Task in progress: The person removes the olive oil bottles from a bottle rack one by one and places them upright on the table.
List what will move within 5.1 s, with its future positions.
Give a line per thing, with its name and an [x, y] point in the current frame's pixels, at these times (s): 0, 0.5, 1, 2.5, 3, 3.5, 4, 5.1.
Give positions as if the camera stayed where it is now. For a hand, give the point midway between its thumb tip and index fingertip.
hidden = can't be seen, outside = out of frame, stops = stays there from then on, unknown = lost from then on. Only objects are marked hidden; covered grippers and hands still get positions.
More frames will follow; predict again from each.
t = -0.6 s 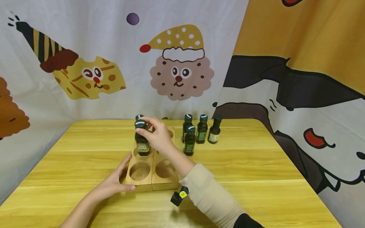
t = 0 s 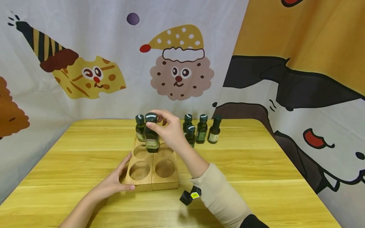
small green olive oil bottle: [152, 134] [167, 130] [187, 126] [208, 130] [205, 137] [204, 141] stops
right hand: [148, 119] [165, 114] [188, 109] [211, 115] [208, 123] [207, 127] [206, 128] [179, 118]

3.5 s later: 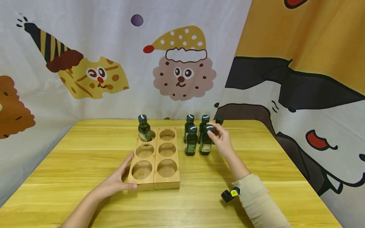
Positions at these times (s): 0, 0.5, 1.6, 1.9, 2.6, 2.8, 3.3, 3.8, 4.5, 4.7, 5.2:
small green olive oil bottle: [145, 129] [145, 129] [145, 129] [145, 129] [145, 129] [145, 129] [144, 130] [144, 130] [146, 124] [147, 121] [157, 116]
right hand: [209, 127] [208, 128] [182, 118] [165, 119] [147, 118] [144, 118] [142, 118] [141, 118] [143, 109] [145, 106] [155, 99]

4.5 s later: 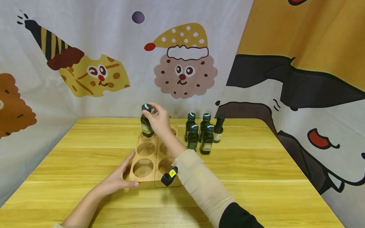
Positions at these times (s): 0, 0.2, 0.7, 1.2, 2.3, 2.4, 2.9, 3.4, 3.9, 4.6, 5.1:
small green olive oil bottle: [147, 122] [148, 119] [158, 114] [173, 109] [223, 105] [226, 107] [231, 117] [227, 128] [224, 135] [222, 139] [222, 140]
right hand: [144, 108] [146, 104] [157, 98] [173, 91] [229, 87] [233, 88] [239, 100] [233, 114] [229, 123] [227, 127] [227, 127]

